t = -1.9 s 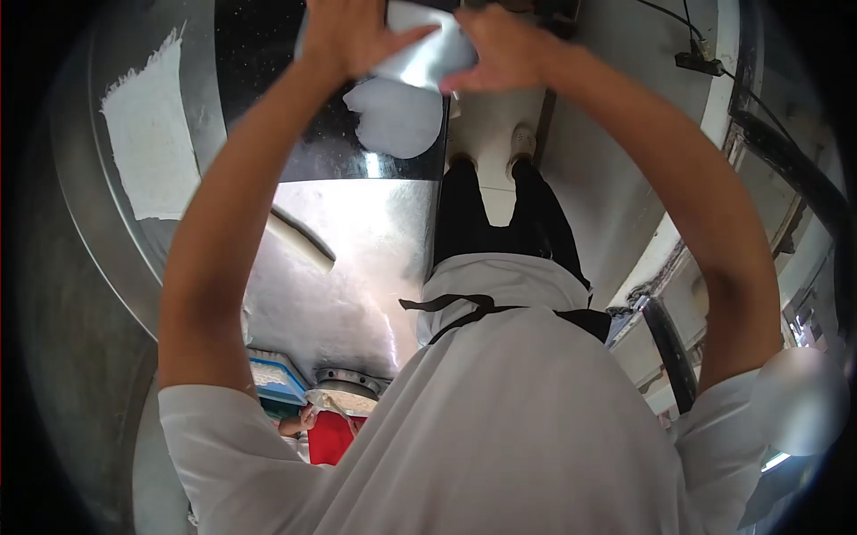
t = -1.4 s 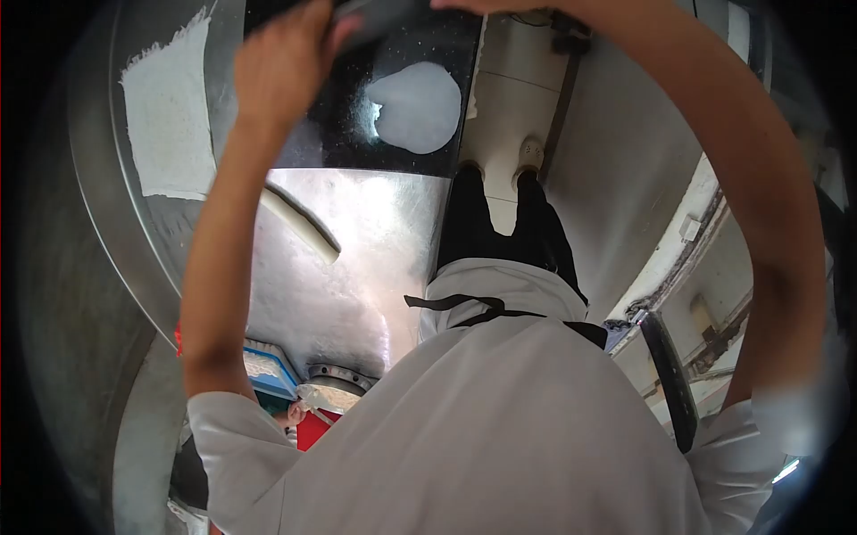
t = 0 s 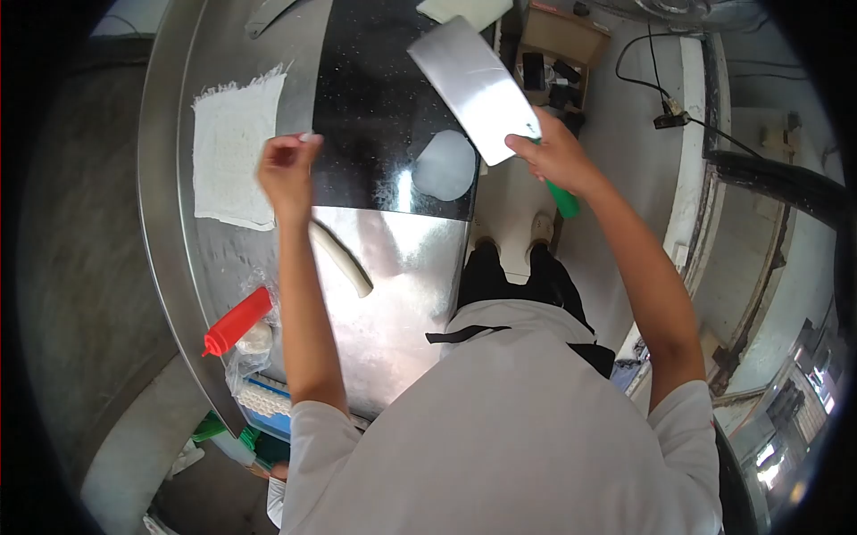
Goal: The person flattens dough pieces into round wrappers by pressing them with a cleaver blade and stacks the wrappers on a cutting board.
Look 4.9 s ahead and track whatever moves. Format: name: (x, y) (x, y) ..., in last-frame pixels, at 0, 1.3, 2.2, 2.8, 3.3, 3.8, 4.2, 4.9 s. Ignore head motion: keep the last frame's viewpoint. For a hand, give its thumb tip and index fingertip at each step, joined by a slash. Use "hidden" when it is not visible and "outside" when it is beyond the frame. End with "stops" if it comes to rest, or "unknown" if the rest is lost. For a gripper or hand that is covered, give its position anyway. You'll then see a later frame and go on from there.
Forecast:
cleaver with green handle: (479, 94) (476, 195) (457, 133) (369, 270) (364, 283) (595, 134) outside (492, 19)
round dough wrapper: (446, 165) (442, 178) (325, 168) stops
round dough wrapper: hidden hidden hidden hidden (339, 309) (439, 176) hidden hidden
small dough scrap: (307, 136) (285, 166) stops
left hand: (314, 140)/(301, 142) (433, 163)/(447, 157) (320, 196)/(308, 203) (368, 302)/(356, 301) (348, 303)/(342, 303) (440, 170)/(426, 144) (501, 140)/(464, 95) (483, 129)/(444, 102)
right hand: (507, 141)/(510, 123) (490, 225)/(503, 202) (499, 167)/(498, 150) (415, 259)/(401, 243) (407, 285)/(399, 267) (590, 184)/(605, 172) (549, 26)/(543, 42) (506, 47)/(528, 59)

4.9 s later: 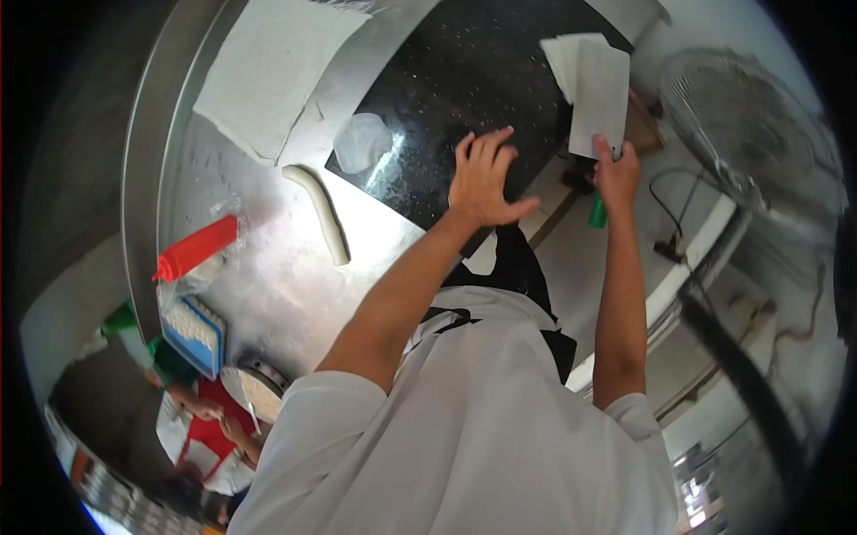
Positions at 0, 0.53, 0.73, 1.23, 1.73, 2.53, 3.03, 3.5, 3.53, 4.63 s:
cleaver with green handle: (600, 104) (496, 224) (473, 229) (490, 179) (485, 191) (513, 178) (524, 166) (523, 158) (520, 161) (491, 231)
left hand: (532, 198)/(514, 154) (512, 163)/(486, 114) (500, 232)/(499, 168) (516, 194)/(547, 133) (508, 212)/(547, 155) (545, 184)/(546, 113) (549, 166)/(550, 93) (548, 169)/(564, 104) (549, 169)/(566, 105) (474, 195)/(482, 198)
right hand: (595, 138)/(602, 155) (496, 278)/(516, 251) (484, 266)/(508, 238) (492, 231)/(523, 207) (483, 245)/(513, 218) (526, 222)/(551, 186) (537, 206)/(548, 177) (523, 207)/(545, 172) (519, 209)/(541, 174) (491, 265)/(509, 248)

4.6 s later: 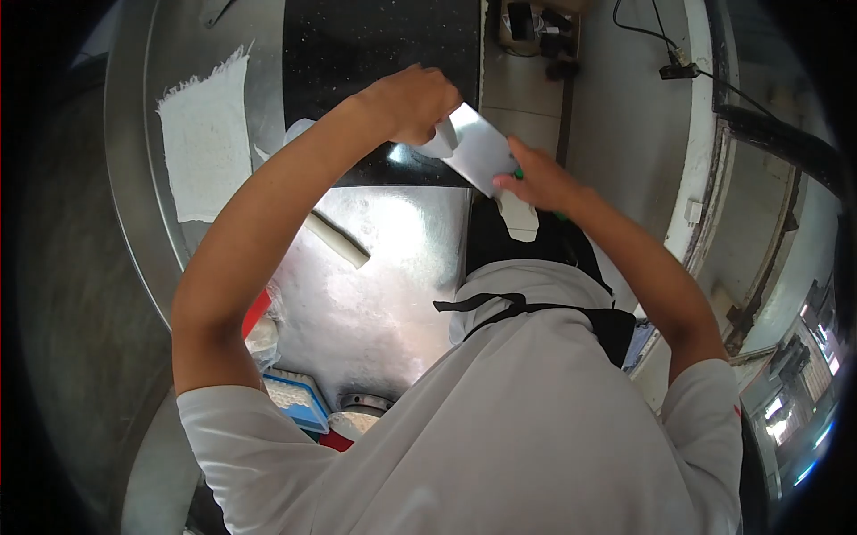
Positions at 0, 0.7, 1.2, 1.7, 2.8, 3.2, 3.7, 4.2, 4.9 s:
cleaver with green handle: (475, 147) (474, 128) (377, 206) (368, 248) (572, 26) outside (536, 1) (468, 146) (438, 98)
round dough wrapper: (434, 138) (301, 146) stops
round dough wrapper: hidden hidden hidden (350, 273) hidden hidden (439, 124) stops
left hand: (419, 121)/(430, 117) (286, 153)/(281, 156) (367, 279)/(349, 273) (350, 275)/(341, 276) (489, 76)/(445, 39) (475, 85)/(425, 52) (416, 54)/(397, 46) (463, 96)/(410, 57) (482, 96)/(457, 24)
right hand: (497, 180)/(506, 153) (532, 158)/(540, 137) (437, 189)/(426, 171) (416, 236)/(402, 223) (592, 72)/(598, 71) outside (550, 40)/(575, 62) (496, 173)/(502, 143) (477, 146)/(486, 101)

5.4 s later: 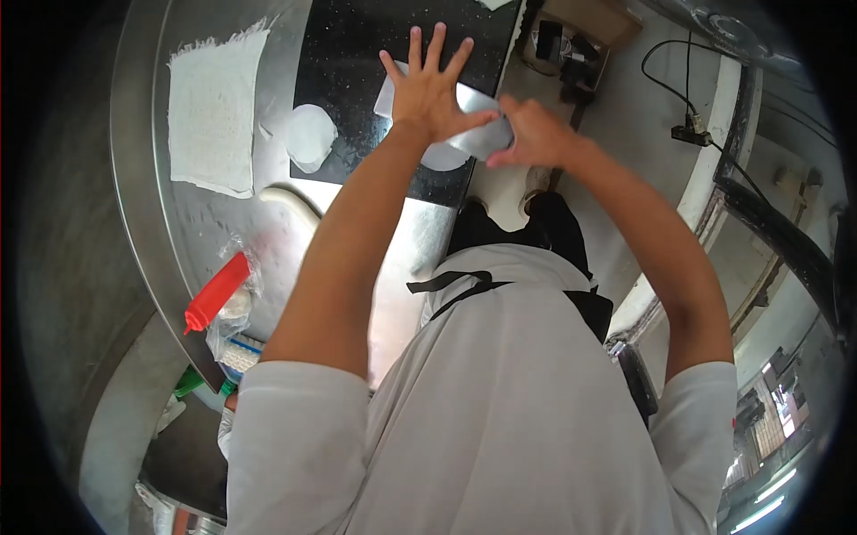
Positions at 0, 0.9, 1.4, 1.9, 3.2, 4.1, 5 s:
cleaver with green handle: (458, 112) (459, 89) (463, 112) (487, 60) (462, 163) (461, 124) (331, 235)
round dough wrapper: (445, 151) (445, 151) (445, 151) (445, 151) (432, 144) (310, 131) (310, 131)
left hand: (492, 113)/(473, 40) (499, 79)/(455, 10) (488, 116)/(482, 41) (456, 95)/(488, 44) (430, 136)/(425, 128) (269, 188)/(253, 185) (336, 260)/(319, 265)
right hand: (497, 163)/(508, 115) (500, 134)/(505, 84) (487, 161)/(504, 114) (494, 69)/(511, 45) (485, 206)/(502, 180) (512, 159)/(514, 132) (376, 236)/(355, 214)

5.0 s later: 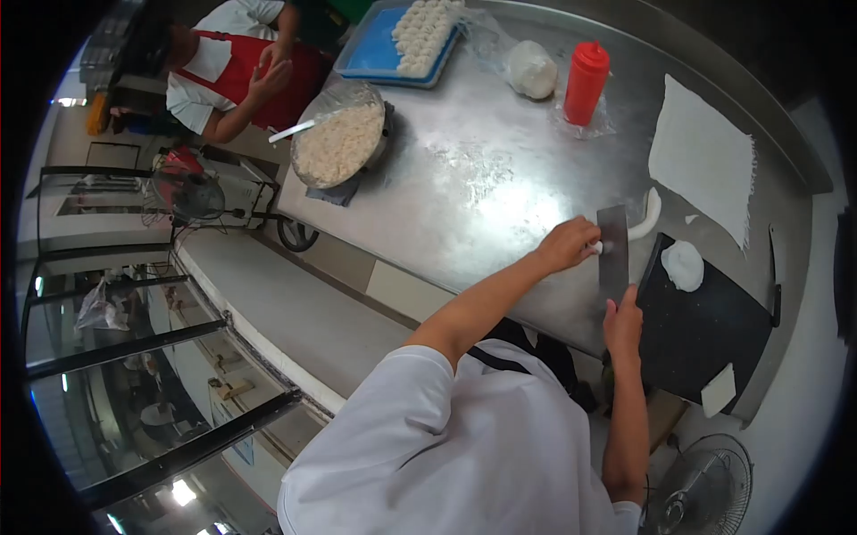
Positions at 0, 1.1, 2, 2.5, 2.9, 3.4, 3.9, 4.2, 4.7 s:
cleaver with green handle: (613, 257) (665, 444) (677, 367) (661, 373) (686, 391) (642, 425) (648, 439) (726, 428) (709, 395)
round dough wrapper: (683, 265) (685, 266) (472, 44) hidden hidden hidden hidden hidden hidden
round dough wrapper: (596, 247) (650, 347) (650, 347) (650, 347) (647, 352) stops
left hand: (592, 254)/(594, 237) (680, 260)/(679, 238) (440, 41)/(449, 48) (559, 214)/(560, 210) (646, 354)/(658, 353) (637, 363)/(646, 354) (667, 391)/(679, 363) (653, 402)/(684, 373) (656, 399)/(677, 371)
right hand: (610, 305)/(629, 291) (641, 449)/(642, 452) (649, 388)/(656, 388) (632, 397)/(643, 398) (660, 414)/(669, 417) (613, 437)/(612, 442) (624, 445)/(617, 448) (708, 433)/(702, 430) (699, 403)/(692, 408)

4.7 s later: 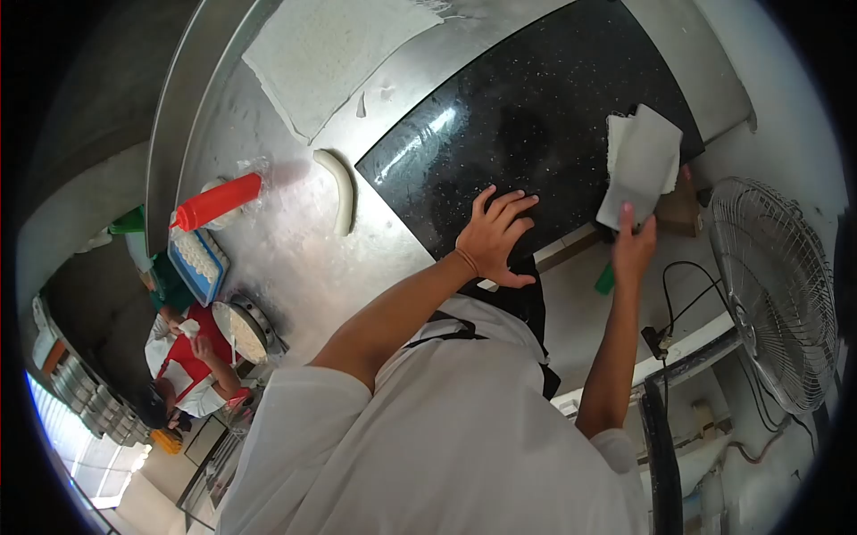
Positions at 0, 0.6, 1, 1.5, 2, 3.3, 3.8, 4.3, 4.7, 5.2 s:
cleaver with green handle: (640, 170) (556, 310) (477, 266) (501, 228) (515, 223) (527, 239) (544, 223) (553, 207) (521, 234) (475, 306)
round dough wrapper: (480, 245) (480, 245) (480, 245) (480, 245) (480, 245) (480, 245) (480, 245) (480, 245) (480, 245) (468, 201)
left hand: (532, 278)/(528, 226) (527, 251)/(521, 210) (509, 271)/(515, 210) (532, 243)/(568, 193) (540, 241)/(591, 205) (550, 259)/(586, 200) (565, 241)/(603, 185) (571, 219)/(615, 181) (488, 244)/(528, 255) (456, 206)/(467, 180)
right hand: (630, 199)/(635, 203) (526, 335)/(542, 336) (479, 301)/(508, 276) (483, 278)/(523, 257) (497, 269)/(538, 251) (520, 281)/(559, 254) (541, 261)/(579, 239) (556, 243)/(588, 221) (506, 277)/(535, 255) (474, 348)/(496, 336)

